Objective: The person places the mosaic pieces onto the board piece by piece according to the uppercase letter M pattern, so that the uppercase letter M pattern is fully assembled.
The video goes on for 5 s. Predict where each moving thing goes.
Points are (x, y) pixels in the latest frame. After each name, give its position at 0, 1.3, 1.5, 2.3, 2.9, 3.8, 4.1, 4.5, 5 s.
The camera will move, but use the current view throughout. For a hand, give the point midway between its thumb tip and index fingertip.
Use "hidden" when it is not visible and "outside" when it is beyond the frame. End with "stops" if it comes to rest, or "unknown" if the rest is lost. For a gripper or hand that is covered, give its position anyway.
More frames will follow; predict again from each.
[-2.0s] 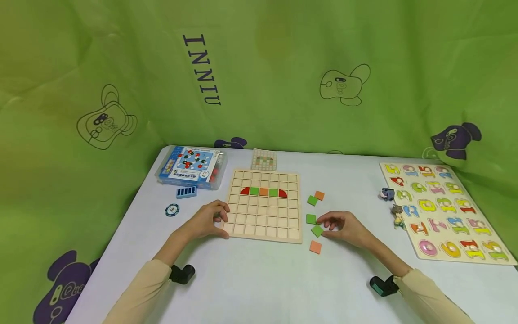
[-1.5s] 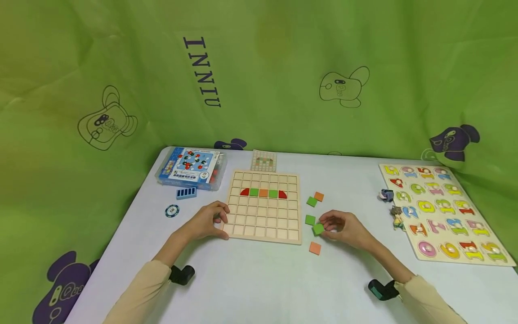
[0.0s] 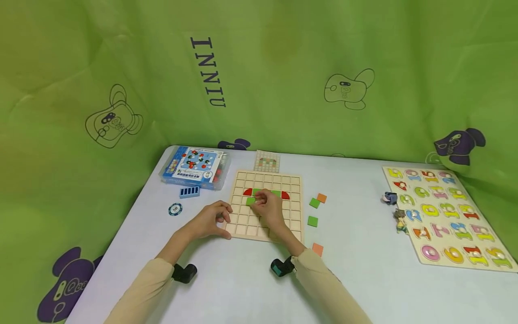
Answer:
orange square tile: (321, 198) (321, 198) (321, 198) (323, 197) (308, 205) (258, 209) (247, 209) stops
right hand: (252, 202) (304, 209) (317, 212) (328, 200) (313, 207) (261, 210) (250, 209) stops

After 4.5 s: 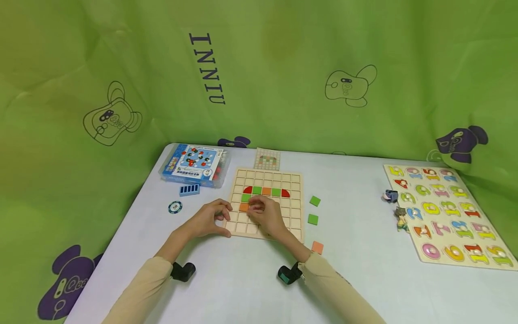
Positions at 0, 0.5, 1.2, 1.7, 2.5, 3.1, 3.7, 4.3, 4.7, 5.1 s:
green square tile: (315, 201) (315, 201) (315, 201) (315, 201) (318, 200) (299, 203) (277, 201) (267, 200) stops
right hand: (247, 208) (248, 210) (282, 205) (319, 203) (323, 202) (303, 204) (280, 202) (271, 200) (274, 199) (306, 204)

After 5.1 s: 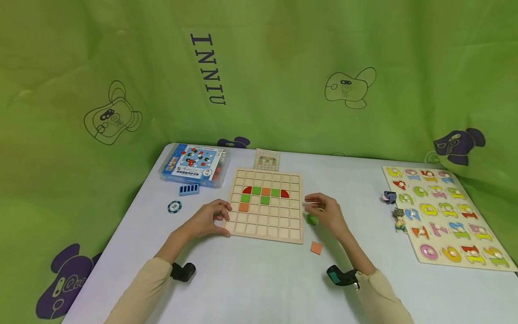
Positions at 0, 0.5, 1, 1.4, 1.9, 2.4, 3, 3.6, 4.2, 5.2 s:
green square tile: (312, 220) (312, 219) (311, 211) (305, 209) (293, 204) (286, 202) stops
orange square tile: (316, 248) (316, 248) (316, 248) (316, 248) (316, 248) (316, 248) (316, 248) (316, 248) (317, 239) (293, 212)
right hand: (305, 204) (316, 221) (315, 212) (309, 210) (297, 205) (291, 202) (293, 203) (320, 250) (322, 242) (297, 213)

